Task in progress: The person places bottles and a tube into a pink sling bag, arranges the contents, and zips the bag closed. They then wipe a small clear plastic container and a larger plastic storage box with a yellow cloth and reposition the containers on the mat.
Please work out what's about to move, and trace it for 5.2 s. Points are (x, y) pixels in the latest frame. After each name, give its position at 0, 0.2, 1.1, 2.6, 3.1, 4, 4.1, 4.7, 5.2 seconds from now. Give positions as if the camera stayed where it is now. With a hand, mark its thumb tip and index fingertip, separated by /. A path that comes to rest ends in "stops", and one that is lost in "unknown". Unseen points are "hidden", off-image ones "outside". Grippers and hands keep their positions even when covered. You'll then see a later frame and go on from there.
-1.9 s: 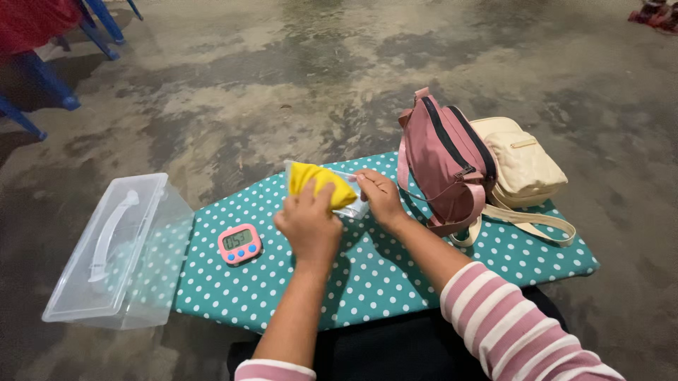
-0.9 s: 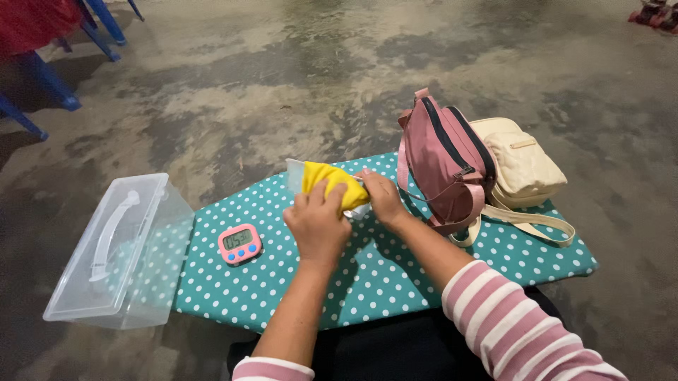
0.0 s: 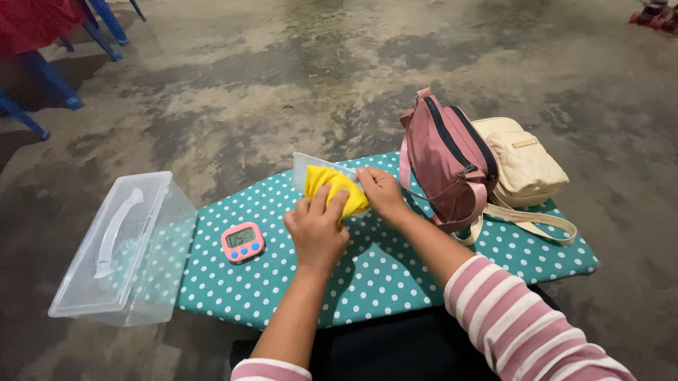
yellow cloth: (335, 190) (316, 186) (301, 187) (306, 186) (281, 186) (332, 190) (325, 188) (332, 186) (285, 181)
small clear plastic container: (331, 183) (337, 187) (332, 181) (339, 180) (330, 172) (322, 195) (323, 194) (321, 192) (327, 194)
left hand: (339, 223)/(343, 194) (319, 217)/(321, 188) (303, 213)/(302, 183) (297, 195)/(297, 170) (272, 198)/(272, 171) (342, 213)/(342, 187) (335, 212)/(336, 187) (345, 209)/(347, 185) (298, 200)/(286, 173)
right hand: (361, 171)/(354, 181) (367, 171)/(361, 187) (328, 171)/(329, 160) (356, 155)/(346, 166) (364, 153)/(353, 141) (360, 179)/(350, 176) (361, 179)/(349, 177) (361, 176)/(351, 173) (357, 179)/(346, 178)

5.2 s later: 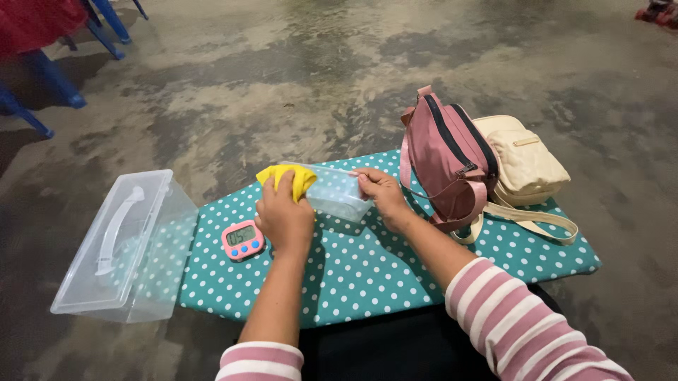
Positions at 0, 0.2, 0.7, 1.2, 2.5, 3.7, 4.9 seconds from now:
yellow cloth: (288, 180) (319, 182) (293, 180) (337, 183) (278, 180) (303, 167) (299, 180)
small clear plastic container: (331, 193) (329, 190) (334, 192) (325, 186) (318, 175) (334, 179) (348, 200)
left hand: (302, 199)/(290, 172) (332, 210)/(328, 178) (299, 201)/(296, 173) (346, 209)/(353, 187) (281, 200)/(277, 170) (306, 188)/(302, 159) (299, 204)/(296, 171)
right hand: (360, 177)/(349, 176) (357, 171)/(346, 171) (368, 173)/(359, 173) (365, 175)/(354, 174) (324, 165)/(323, 156) (353, 170)/(352, 182) (364, 163)/(366, 163)

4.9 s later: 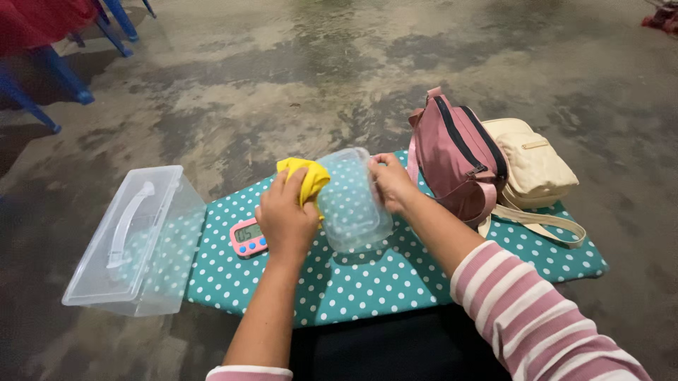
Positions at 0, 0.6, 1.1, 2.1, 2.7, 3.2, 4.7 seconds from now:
yellow cloth: (305, 179) (320, 196) (301, 197) (346, 185) (318, 186) (331, 184) (298, 193)
small clear plastic container: (353, 200) (347, 215) (342, 214) (332, 210) (340, 208) stops
left hand: (305, 203)/(303, 169) (321, 217)/(322, 191) (296, 206)/(295, 182) (367, 206)/(372, 187) (321, 205)/(337, 198) (339, 206)/(350, 195) (299, 208)/(290, 185)
right hand: (369, 163)/(371, 163) (351, 190)/(352, 179) (341, 235)/(344, 182) (363, 229)/(370, 172) (355, 226)/(367, 171) stops

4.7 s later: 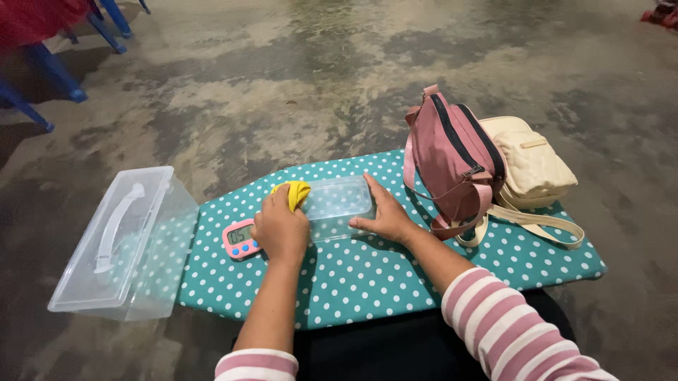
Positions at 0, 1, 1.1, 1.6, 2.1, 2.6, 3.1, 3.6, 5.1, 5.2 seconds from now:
yellow cloth: (293, 195) (300, 187) (303, 191) (321, 199) (317, 202) (325, 200) (305, 214) (306, 216) (302, 229) (302, 229)
small clear plastic container: (335, 208) (338, 182) (335, 186) (340, 189) (349, 175) (363, 176) (365, 174) (370, 169) stops
large clear storage box with handle: (126, 243) (126, 243) (126, 243) (126, 243) (126, 243) (126, 243) (126, 243) (126, 243) (106, 247) (108, 246)
left hand: (295, 210)/(286, 186) (305, 212)/(298, 182) (307, 215)/(301, 184) (319, 222)/(320, 194) (316, 222)/(314, 195) (325, 218)/(323, 193) (316, 224)/(311, 205) (335, 214)/(317, 196) (152, 294)/(76, 245) (137, 301)/(75, 245)
right hand: (351, 225)/(367, 174) (362, 157)/(355, 185) (367, 159)/(365, 192) (371, 160)/(381, 165) (377, 171)/(384, 179) (387, 185)/(392, 168) (370, 184)/(376, 168) (338, 187)/(343, 162) (162, 243)/(157, 208) (162, 245)/(157, 210)

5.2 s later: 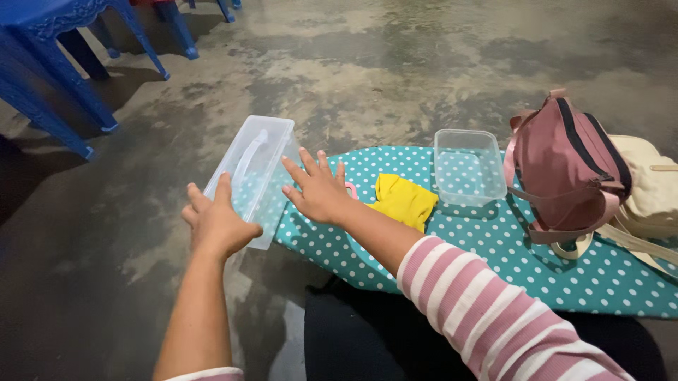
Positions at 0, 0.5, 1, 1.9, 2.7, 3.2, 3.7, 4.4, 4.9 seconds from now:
small clear plastic container: (468, 167) (468, 167) (468, 167) (543, 94) (520, 92) (443, 102) (352, 128) (278, 177) (292, 188)
large clear storage box with handle: (250, 180) (281, 162) (372, 128) (453, 128) (483, 166) (488, 152) stops
left hand: (260, 233)/(223, 174) (298, 186)/(265, 155) (394, 166)/(367, 132) (484, 169)/(457, 134) (481, 162)/(473, 131) (422, 153)/(429, 141) (331, 169)/(331, 164) (262, 212)/(260, 206) (291, 192)/(282, 167)
right hand: (285, 191)/(284, 160) (333, 180)/(336, 148) (440, 189)/(434, 152) (523, 139)/(513, 129) (509, 140)/(496, 132) (439, 151)/(435, 146) (371, 160)/(376, 129) (304, 194)/(305, 166) (318, 190)/(321, 163)

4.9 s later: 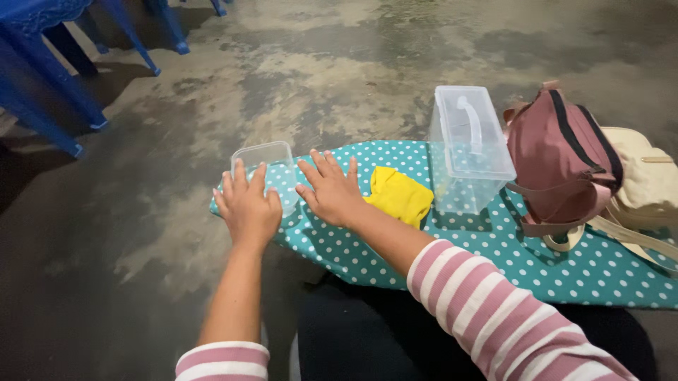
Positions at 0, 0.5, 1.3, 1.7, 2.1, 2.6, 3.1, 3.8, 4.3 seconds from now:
yellow cloth: (399, 197) (399, 197) (412, 199) (392, 163) (415, 133) (470, 137) (494, 127) (446, 143) (431, 139)
large clear storage box with handle: (470, 147) (470, 147) (468, 155) (435, 164) (435, 167) (444, 167) (433, 174) (451, 173) (444, 172)
left hand: (272, 192)/(263, 166) (364, 170)/(352, 141) (411, 220)/(413, 189) (384, 174)/(377, 146) (402, 154)/(395, 120) (432, 133)/(440, 112) (404, 158)/(378, 139) (413, 189)/(384, 144) (410, 195)/(381, 138)
right hand: (299, 189)/(302, 162) (373, 158)/(382, 130) (434, 165)/(465, 134) (450, 193)/(433, 151) (467, 186)/(432, 164) (444, 142)/(442, 114) (474, 130)/(482, 84) (431, 177)/(438, 146) (413, 169)/(417, 138)

